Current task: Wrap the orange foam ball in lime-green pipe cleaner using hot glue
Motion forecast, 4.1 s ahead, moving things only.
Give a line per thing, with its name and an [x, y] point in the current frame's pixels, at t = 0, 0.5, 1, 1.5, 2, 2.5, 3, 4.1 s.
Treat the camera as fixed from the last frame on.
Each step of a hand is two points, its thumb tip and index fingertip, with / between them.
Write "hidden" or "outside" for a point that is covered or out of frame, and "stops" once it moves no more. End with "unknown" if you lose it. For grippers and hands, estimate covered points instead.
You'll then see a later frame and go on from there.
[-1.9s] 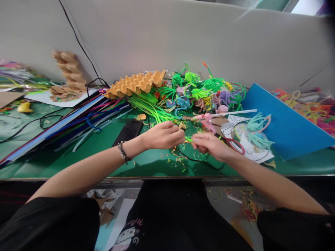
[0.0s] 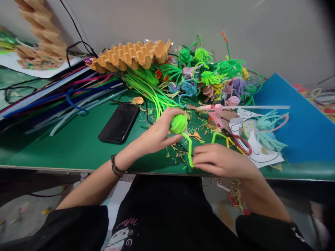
left hand: [180, 133]/[186, 115] [185, 133]/[187, 119] [180, 135]/[182, 125] [180, 135]/[182, 124] [178, 133]/[180, 122] [177, 133]/[180, 122] [178, 133]/[182, 124] [179, 133]/[183, 123]
right hand: [194, 165]/[195, 172] [196, 135]/[187, 129] [185, 132]/[187, 126] [183, 135]/[183, 135] [188, 127]/[190, 130] [205, 114]/[204, 118] [185, 134]/[184, 135] [186, 132]/[186, 136]

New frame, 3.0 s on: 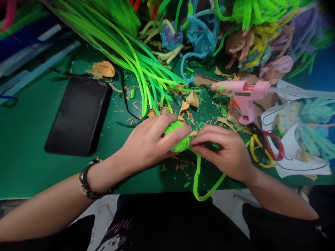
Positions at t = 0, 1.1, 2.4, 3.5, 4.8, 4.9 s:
orange ball wrapped in lime-green pipe cleaner: [178, 137] [177, 137] [178, 139] [165, 118] [176, 122] [176, 122]
pink hot glue gun: [244, 94] [244, 94] [244, 94] hidden [256, 124] [256, 124]
left hand: [178, 140]/[187, 128] [180, 142]/[188, 127] [181, 144]/[184, 122] [169, 132]/[174, 102] [175, 137]/[181, 102] [175, 137]/[181, 101]
right hand: [190, 148]/[190, 148] [193, 150]/[192, 153] [198, 166]/[211, 177] unknown

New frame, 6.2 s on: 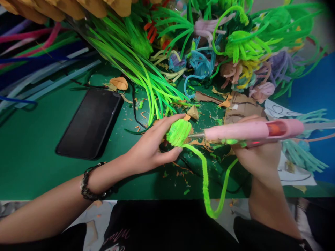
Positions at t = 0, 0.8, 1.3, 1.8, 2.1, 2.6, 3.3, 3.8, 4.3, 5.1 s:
orange ball wrapped in lime-green pipe cleaner: [180, 132] [180, 134] [179, 134] [180, 135] [180, 136] [180, 137] [179, 140] [179, 142] [177, 140] [175, 134]
left hand: [178, 145]/[185, 116] [178, 145]/[186, 118] [177, 146]/[187, 118] [174, 146]/[188, 120] [174, 147]/[188, 120] [174, 149]/[189, 125] [180, 155]/[186, 125] [181, 154]/[185, 128] [182, 154]/[182, 127] [181, 152]/[176, 123]
right hand: [232, 137]/[235, 132] [233, 141]/[240, 137] [236, 138]/[239, 131] [231, 136]/[239, 131] [233, 136]/[239, 130] [228, 137]/[239, 131] [237, 138]/[239, 132] [231, 136]/[240, 130] [234, 137]/[240, 129] [232, 137]/[237, 131]

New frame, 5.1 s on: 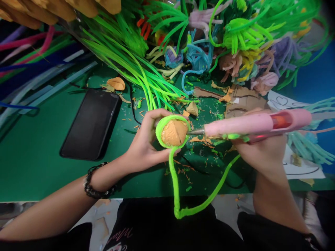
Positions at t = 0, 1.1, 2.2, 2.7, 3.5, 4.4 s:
orange ball wrapped in lime-green pipe cleaner: [173, 132] [174, 130] [176, 130] [170, 129] [172, 124] [172, 132]
pink hot glue gun: [259, 125] [257, 130] [250, 113] [240, 105] [245, 104] [245, 104]
left hand: [180, 149]/[173, 120] [184, 149]/[171, 119] [181, 145]/[174, 120] [175, 144]/[173, 116] [176, 137]/[175, 110] [176, 142]/[179, 122]
right hand: [233, 132]/[238, 126] [233, 138]/[236, 130] [229, 115]/[236, 116] [233, 113]/[233, 113] [244, 137]/[244, 123] [185, 130]/[187, 132]

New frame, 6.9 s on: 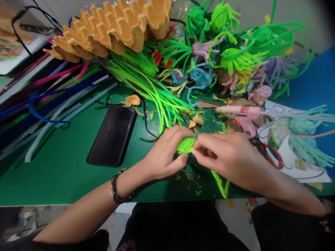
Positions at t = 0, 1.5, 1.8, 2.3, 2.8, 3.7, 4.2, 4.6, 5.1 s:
orange ball wrapped in lime-green pipe cleaner: [186, 145] [179, 134] [183, 131] [190, 138] [200, 127] [209, 126] [209, 129] [190, 138] [184, 140]
left hand: [189, 153]/[196, 140] [177, 134]/[181, 123] [186, 138]/[187, 119] [169, 122]/[170, 120] [173, 127]/[182, 125] [188, 143]/[184, 146] [177, 133]/[175, 148] [179, 136]/[189, 121] [188, 146]/[190, 128]

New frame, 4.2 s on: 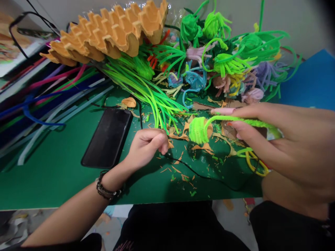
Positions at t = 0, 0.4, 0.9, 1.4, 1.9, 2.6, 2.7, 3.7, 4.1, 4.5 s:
orange ball wrapped in lime-green pipe cleaner: [200, 130] [182, 139] [177, 141] [179, 144] [183, 152] [184, 153] [186, 148] [187, 149] [189, 150] [189, 154]
left hand: [169, 134]/[168, 149] [171, 137]/[183, 123] [181, 147]/[184, 129] [182, 154]/[188, 134] [182, 164]/[195, 144] [179, 183]/[195, 130] [180, 176]/[194, 130] [177, 137]/[181, 131] [177, 135]/[179, 138] [180, 139]/[174, 141]
right hand: [231, 122]/[227, 118] [211, 131]/[206, 132] [197, 141]/[205, 152] [203, 140]/[207, 150] [201, 142]/[209, 153] [198, 139]/[202, 149] [200, 137]/[205, 147] [206, 137]/[212, 149] [211, 135]/[215, 148] [209, 139]/[214, 151]

